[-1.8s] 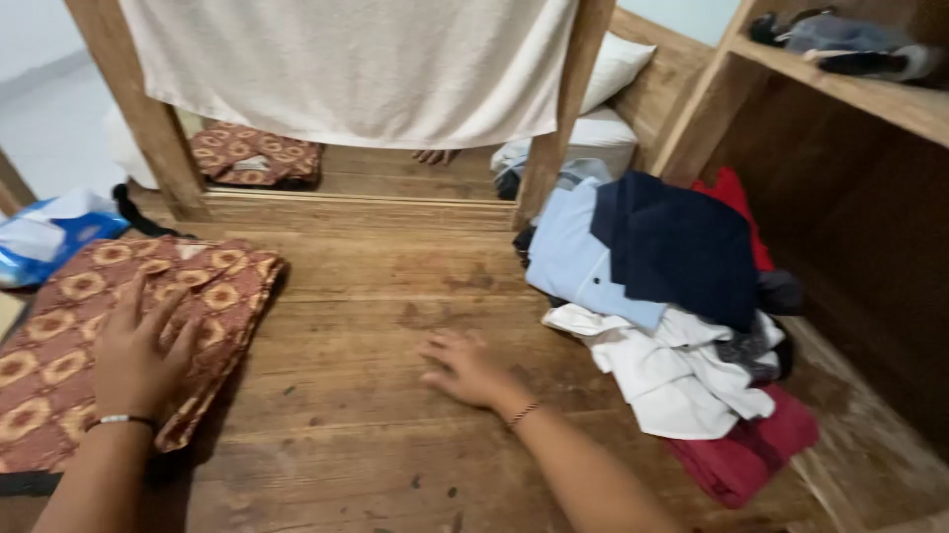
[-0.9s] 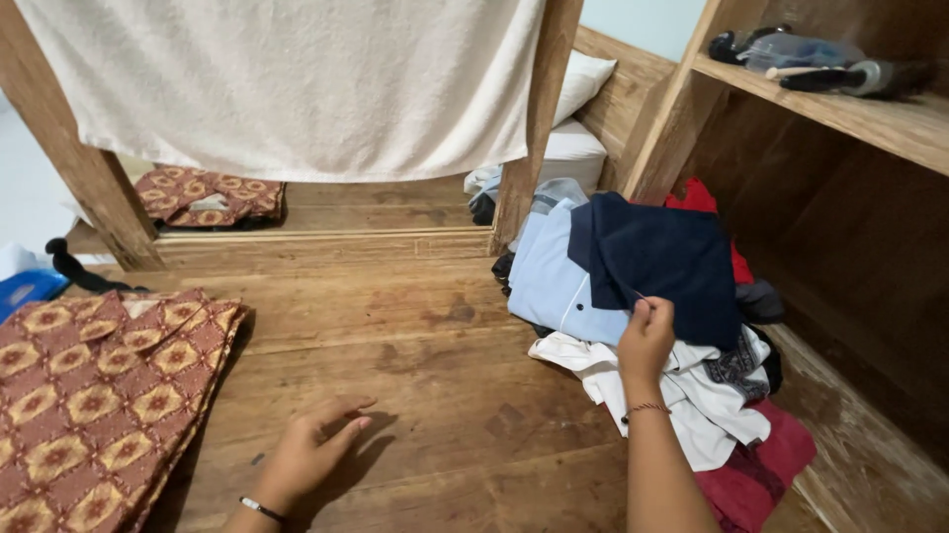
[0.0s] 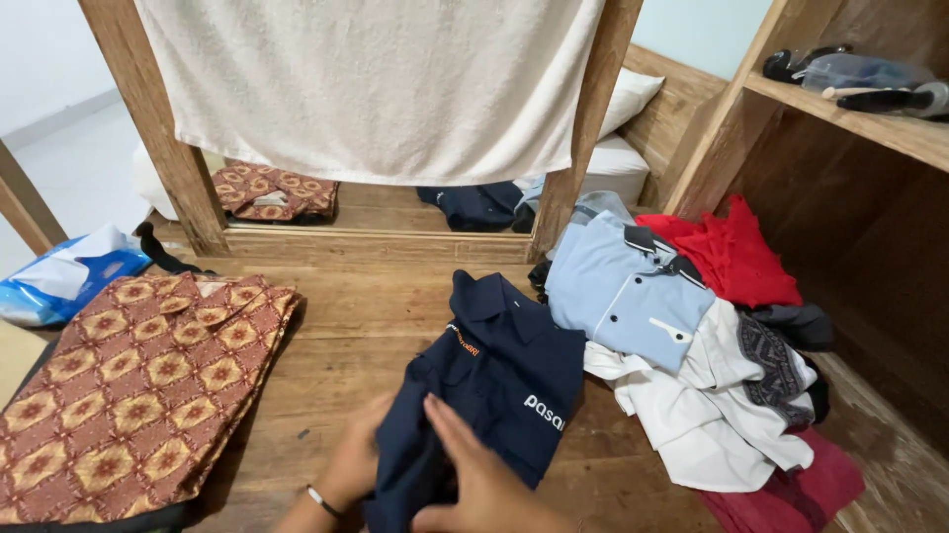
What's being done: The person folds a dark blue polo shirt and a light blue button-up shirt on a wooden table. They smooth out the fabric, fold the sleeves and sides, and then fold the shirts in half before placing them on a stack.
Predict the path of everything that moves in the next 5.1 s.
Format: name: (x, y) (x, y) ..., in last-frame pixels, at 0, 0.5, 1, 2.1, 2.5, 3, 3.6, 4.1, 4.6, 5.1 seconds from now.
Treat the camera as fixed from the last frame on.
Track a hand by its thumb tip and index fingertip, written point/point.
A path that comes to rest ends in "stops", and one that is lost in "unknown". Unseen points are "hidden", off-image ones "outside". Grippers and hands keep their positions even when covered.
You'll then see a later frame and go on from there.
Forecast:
navy blue collared shirt: (482, 392) (489, 408) (456, 453) (467, 488) (484, 483) (485, 489) (491, 484) (496, 485) (506, 488) (518, 487)
left hand: (403, 435)/(413, 392) (371, 427)/(401, 376) (368, 422)/(398, 392) (405, 445)/(405, 396) (402, 443)/(404, 399) (401, 445)/(405, 397) (403, 443)/(403, 396) (355, 508)/(370, 434) outside outside
right hand: (419, 524)/(425, 405) (443, 508)/(423, 467) unknown

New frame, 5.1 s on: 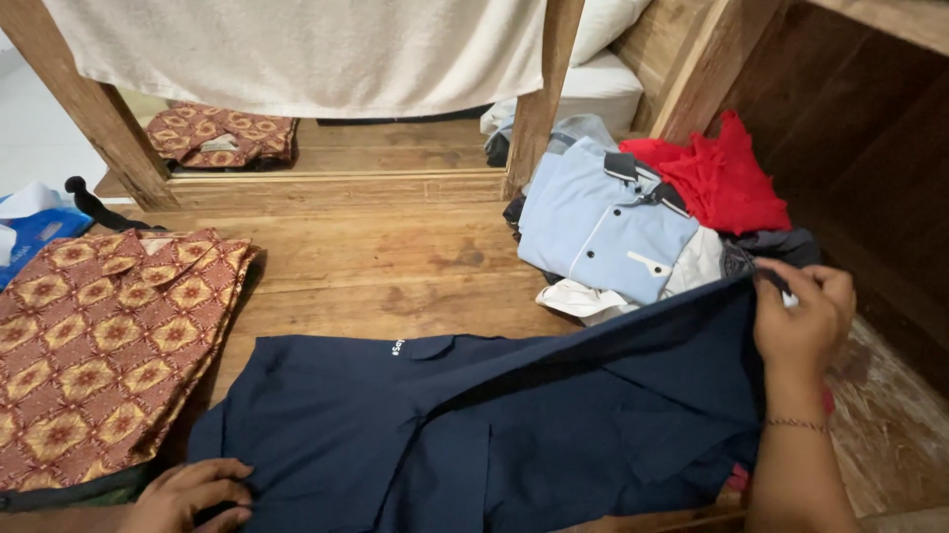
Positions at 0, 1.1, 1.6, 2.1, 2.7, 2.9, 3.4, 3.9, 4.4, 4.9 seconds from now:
navy blue collared shirt: (482, 429) (469, 374) (484, 404) (467, 404) (485, 329) (484, 327) (472, 325) (463, 328) (452, 330) (449, 375)
left hand: (241, 520)/(241, 504) (398, 437)/(407, 383) outside/(395, 465) outside (333, 267)/(308, 267) (328, 262)/(318, 257) (290, 251)/(289, 240) (291, 245)/(297, 232) (300, 245)/(297, 222) (404, 337)/(396, 298)
right hand: (761, 280)/(763, 261) (666, 428)/(651, 411) outside (667, 374)/(659, 358) (611, 257)/(611, 224) (608, 258)/(608, 245) (595, 226)/(604, 224) (587, 222)/(605, 222) (583, 221)/(599, 237) (470, 332)/(464, 295)

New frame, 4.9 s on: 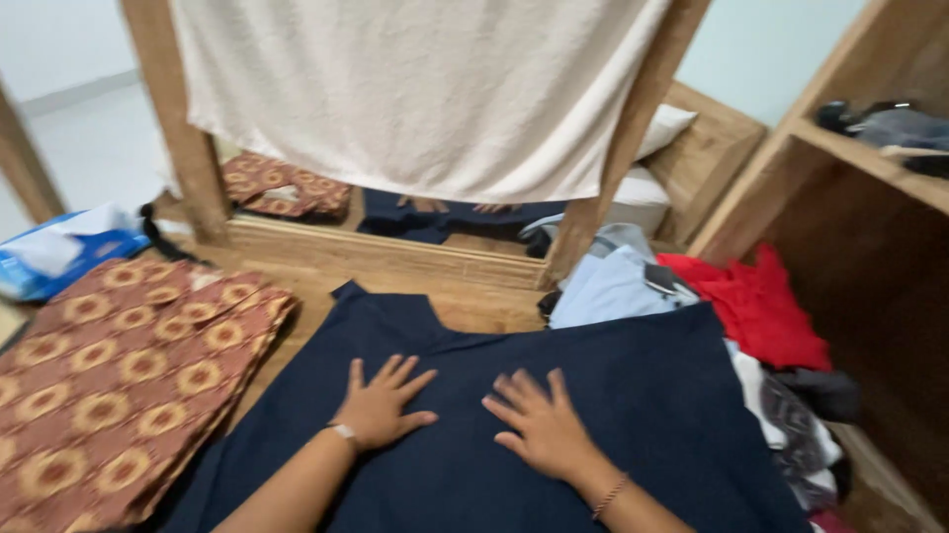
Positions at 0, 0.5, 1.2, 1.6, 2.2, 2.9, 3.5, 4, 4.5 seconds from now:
navy blue collared shirt: (489, 444) (489, 444) (489, 444) (489, 444) (489, 444) (479, 531) (499, 526) (498, 479) (490, 467)
left hand: (434, 420)/(429, 375) (377, 371)/(366, 339) (374, 528)/(377, 458) outside/(362, 492) outside outside outside outside/(200, 524) (303, 463)/(304, 413)
right hand: (504, 427)/(501, 385) (641, 342)/(680, 318) (566, 489)/(571, 442) outside/(625, 486) outside outside outside (867, 529)/(841, 515) (697, 507)/(711, 467)

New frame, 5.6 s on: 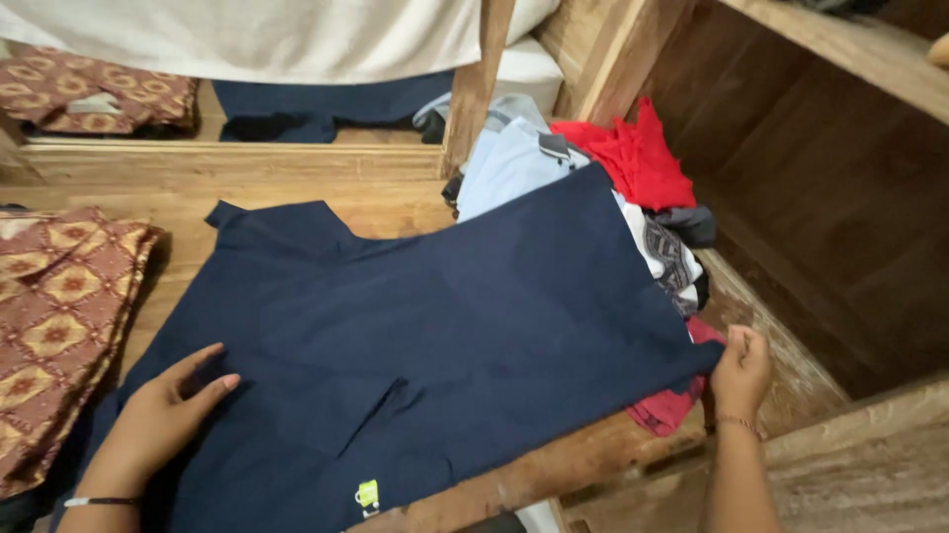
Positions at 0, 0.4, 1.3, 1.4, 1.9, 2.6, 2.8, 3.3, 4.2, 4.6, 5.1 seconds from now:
navy blue collared shirt: (408, 355) (412, 357) (425, 371) (437, 368) (422, 359) (446, 342) (459, 341) (454, 341) (446, 348) (441, 357) (434, 370)
left hand: (229, 384)/(219, 357) (232, 384)/(221, 359) (220, 368)/(218, 358) (228, 371)/(217, 352) (197, 386)/(208, 357) (243, 390)/(235, 358) (264, 362)/(234, 338) (268, 329)/(250, 285) (259, 331)/(259, 327) (243, 333)/(243, 326) (209, 431)/(222, 419)
right hand: (737, 336)/(733, 332) (757, 341)/(765, 333) (359, 398)/(349, 348) (360, 364)/(348, 289) (307, 417)/(289, 367) (363, 334)/(373, 320) (360, 339)/(366, 319) (370, 329)/(375, 315) (380, 325)/(379, 316) (384, 332)/(383, 322) (385, 409)/(376, 403)

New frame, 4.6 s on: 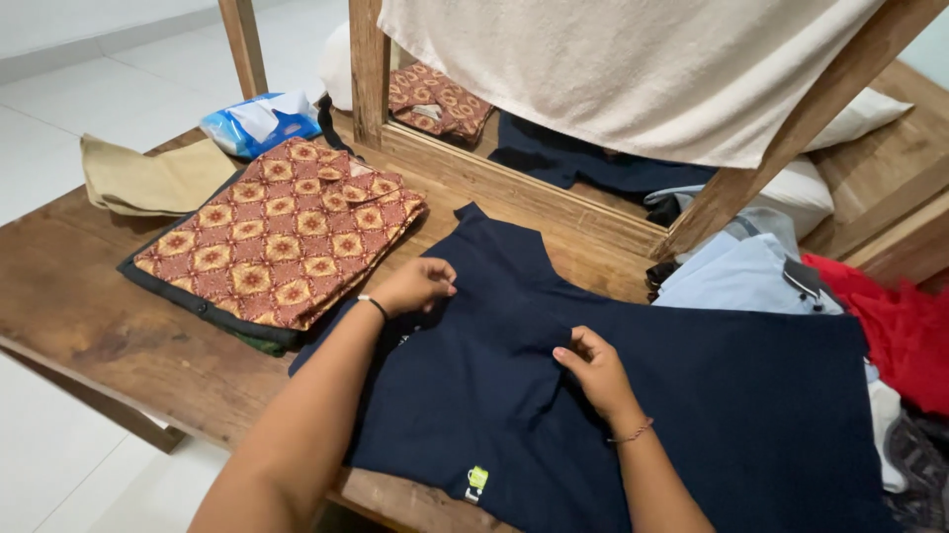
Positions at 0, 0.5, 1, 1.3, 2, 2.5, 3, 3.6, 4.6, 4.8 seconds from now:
navy blue collared shirt: (586, 407) (581, 415) (577, 399) (577, 399) (577, 399) (570, 387) (563, 429) (554, 439) (565, 417) (579, 423)
left hand: (449, 292)/(452, 287) (400, 350)/(412, 347) (490, 404)/(500, 359) (492, 407)/(499, 361) (485, 270)/(462, 239) (459, 235)/(453, 227) (414, 271)/(425, 267) (382, 359)/(384, 355) (400, 333)/(422, 291) (385, 341)/(405, 340)
right hand: (554, 354)/(557, 346) (532, 420)/(528, 410) (498, 386)/(499, 346) (566, 350)/(579, 322) (716, 339)/(741, 306) (758, 338)/(760, 315) (899, 500)/(886, 484) outside/(873, 520) (505, 401)/(493, 382) (508, 401)/(496, 390)

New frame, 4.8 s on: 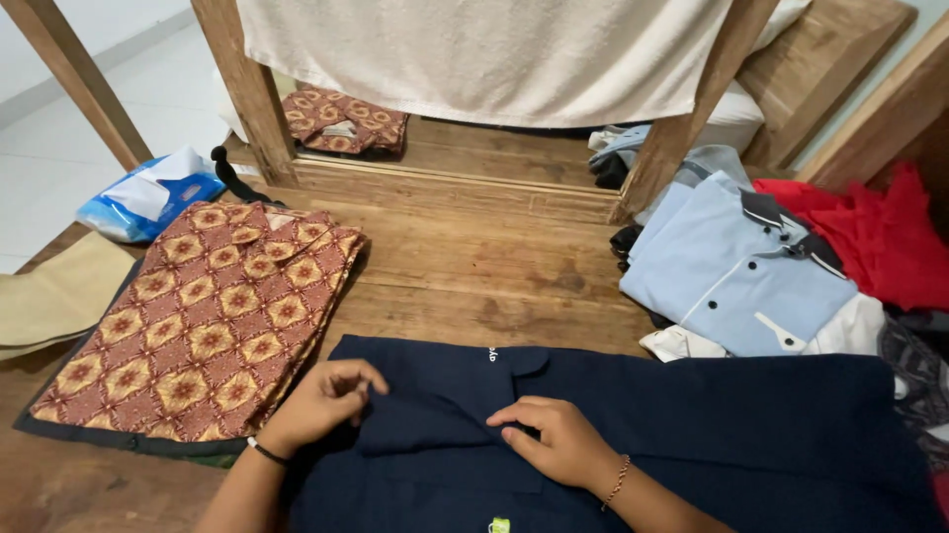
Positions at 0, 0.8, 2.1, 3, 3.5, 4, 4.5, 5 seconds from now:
navy blue collared shirt: (586, 444) (660, 505) outside outside outside outside outside outside
left hand: (363, 404)/(383, 397) (372, 394)/(383, 368) (488, 439)/(486, 386) (492, 452)/(478, 377) (491, 445)/(479, 373) (492, 444)/(478, 374) (494, 445)/(478, 373) (486, 428)/(474, 369)
right hand: (508, 435)/(492, 426) (526, 400)/(515, 366) (518, 389)/(519, 347) (542, 435)/(543, 373) (730, 408)/(763, 366) (872, 434)/(912, 434) (919, 430)/(907, 426) (848, 357)/(821, 306)

